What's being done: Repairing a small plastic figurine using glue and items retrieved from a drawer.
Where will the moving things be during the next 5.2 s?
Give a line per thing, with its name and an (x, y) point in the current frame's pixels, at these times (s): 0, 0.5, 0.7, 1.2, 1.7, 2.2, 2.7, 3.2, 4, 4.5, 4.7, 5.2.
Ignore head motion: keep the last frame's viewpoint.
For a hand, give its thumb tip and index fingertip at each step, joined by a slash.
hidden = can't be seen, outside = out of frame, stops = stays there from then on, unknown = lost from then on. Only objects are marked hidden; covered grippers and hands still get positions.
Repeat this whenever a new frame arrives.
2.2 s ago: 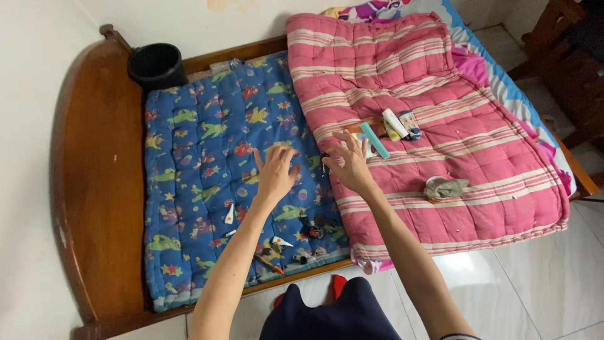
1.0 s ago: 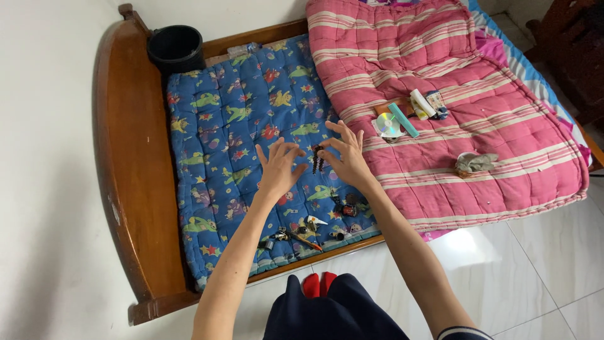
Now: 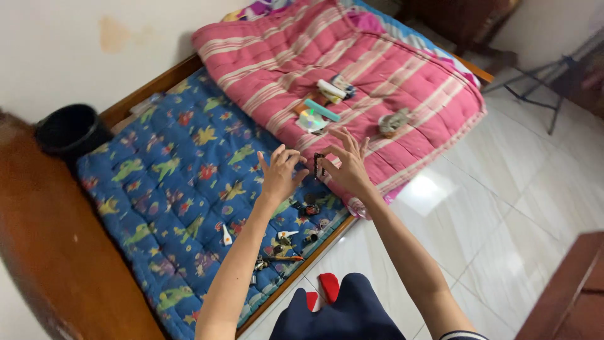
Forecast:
black beaded strand: (318, 165) (358, 188) (370, 204) (408, 245) (469, 286) (502, 304) (513, 304) (529, 312) outside outside outside outside
left hand: (306, 172)/(303, 162) (332, 188)/(335, 176) (343, 198)/(346, 186) (380, 230)/(387, 219) (434, 263)/(441, 251) (466, 281)/(474, 268) (473, 279)/(481, 267) (489, 285)/(498, 273) (537, 333)/(537, 324) outside outside outside
right hand: (320, 163)/(322, 155) (359, 185)/(365, 181) (372, 199)/(378, 198) (415, 241)/(419, 240) (479, 284)/(483, 281) (511, 301)/(514, 297) (524, 302)/(527, 298) (542, 310)/(545, 309) outside outside outside outside

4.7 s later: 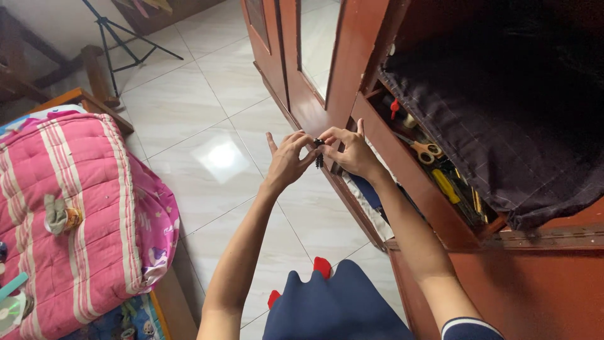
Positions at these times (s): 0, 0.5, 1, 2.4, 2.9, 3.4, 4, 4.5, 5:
black beaded strand: (319, 153) (328, 147) (338, 128) (416, 116) (414, 116) (397, 117) (394, 124) (420, 100) (440, 120)
wooden wardrobe drawer: (427, 168) (427, 168) (427, 168) (435, 122) (435, 119) (428, 117) (428, 116) (426, 120) (419, 122)
left hand: (321, 150)/(315, 147) (328, 142)/(327, 141) (338, 136)/(335, 124) (408, 116)/(409, 110) (405, 113)/(410, 108) (389, 114)/(392, 109) (387, 121)/(391, 115) (420, 103)/(428, 85) (436, 127)/(447, 115)
right hand: (320, 150)/(320, 143) (334, 136)/(334, 133) (342, 123)/(344, 121) (466, 157)/(462, 153) (462, 153)/(455, 151) (445, 162)/(435, 155) (443, 163)/(438, 158) (425, 162)/(432, 164) (417, 164)/(424, 168)

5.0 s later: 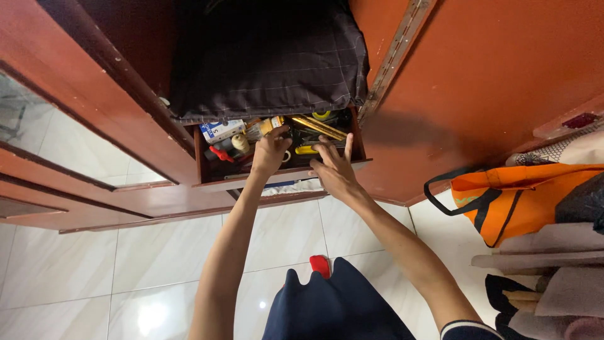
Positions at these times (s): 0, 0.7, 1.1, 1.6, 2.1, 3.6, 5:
wooden wardrobe drawer: (279, 151) (280, 155) (279, 158) (279, 160) (278, 157) (274, 148) (307, 212)
left hand: (290, 140)/(286, 127) (284, 144)/(287, 119) (277, 142)/(283, 120) (282, 136)/(277, 127) (287, 149)/(284, 129) (273, 159)/(255, 146) (209, 191)/(211, 189)
right hand: (310, 171)/(316, 168) (310, 174)/(317, 174) (321, 170)/(316, 174) (323, 172)/(317, 178) (310, 174)/(317, 175) (301, 155)/(311, 156) (240, 173)/(250, 171)

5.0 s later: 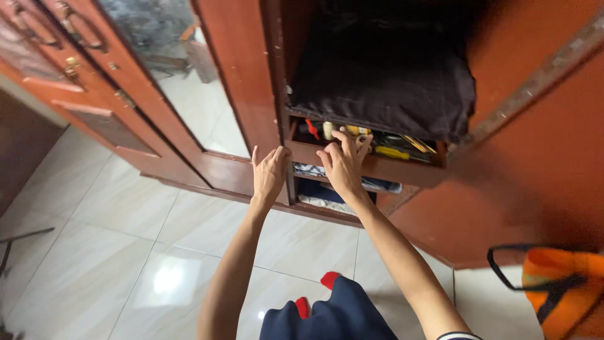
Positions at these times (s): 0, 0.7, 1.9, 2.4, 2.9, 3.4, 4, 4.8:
left hand: (288, 156)/(289, 156) (242, 227)/(238, 232) outside outside outside outside outside outside
right hand: (318, 152)/(328, 153) (267, 208)/(266, 200) outside outside outside outside outside outside

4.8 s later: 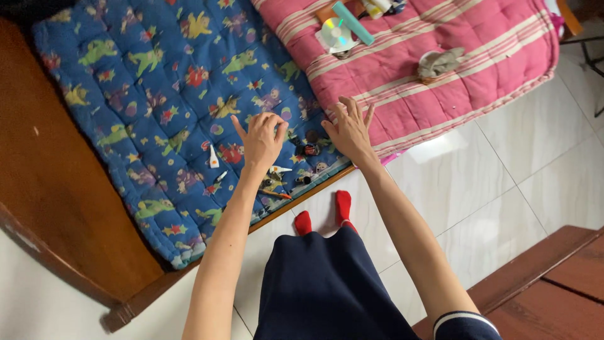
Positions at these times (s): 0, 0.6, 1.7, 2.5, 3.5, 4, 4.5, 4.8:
small brown plastic figurine: hidden (297, 145) (297, 145) (305, 127) (303, 97) (307, 89) (287, 90) (296, 88)
left hand: (284, 124)/(281, 125) (259, 128)/(256, 126) (270, 152)/(264, 145) (273, 148)/(267, 140) (305, 102)/(293, 92) (307, 94)/(301, 87) (288, 92)/(285, 88) (295, 91)/(291, 87)
right hand: (324, 124)/(330, 107) (293, 125)/(296, 111) (292, 153)/(296, 143) (296, 131)/(297, 129) (315, 94)/(313, 91) (319, 86)/(317, 80) (313, 95)/(315, 82) (325, 95)/(326, 80)

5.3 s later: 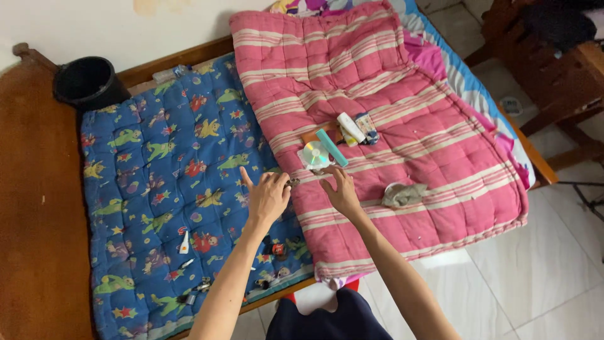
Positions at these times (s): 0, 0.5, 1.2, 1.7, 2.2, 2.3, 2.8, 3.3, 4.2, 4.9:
small brown plastic figurine: (292, 181) (326, 173) (354, 169) (360, 174) (355, 181) (355, 180) (359, 175) (351, 164) (310, 144) (290, 165)
grey cloth rag: (406, 195) (406, 195) (406, 195) (398, 188) (401, 187) (400, 186) (402, 180) (394, 145) (328, 149) (301, 185)
left hand: (288, 186)/(285, 182) (322, 176)/(320, 165) (352, 173)/(350, 168) (359, 177)/(357, 171) (354, 183)/(351, 178) (354, 184)/(351, 178) (356, 177)/(354, 172) (348, 169)/(345, 164) (305, 149)/(299, 146) (286, 168)/(278, 163)
right hand: (322, 182)/(325, 170) (355, 172)/(358, 160) (383, 178)/(390, 170) (380, 190)/(389, 179) (385, 185)/(389, 178) (384, 185)/(388, 182) (393, 181)/(399, 169) (390, 158)/(393, 140) (321, 162)/(319, 147) (298, 186)/(293, 173)

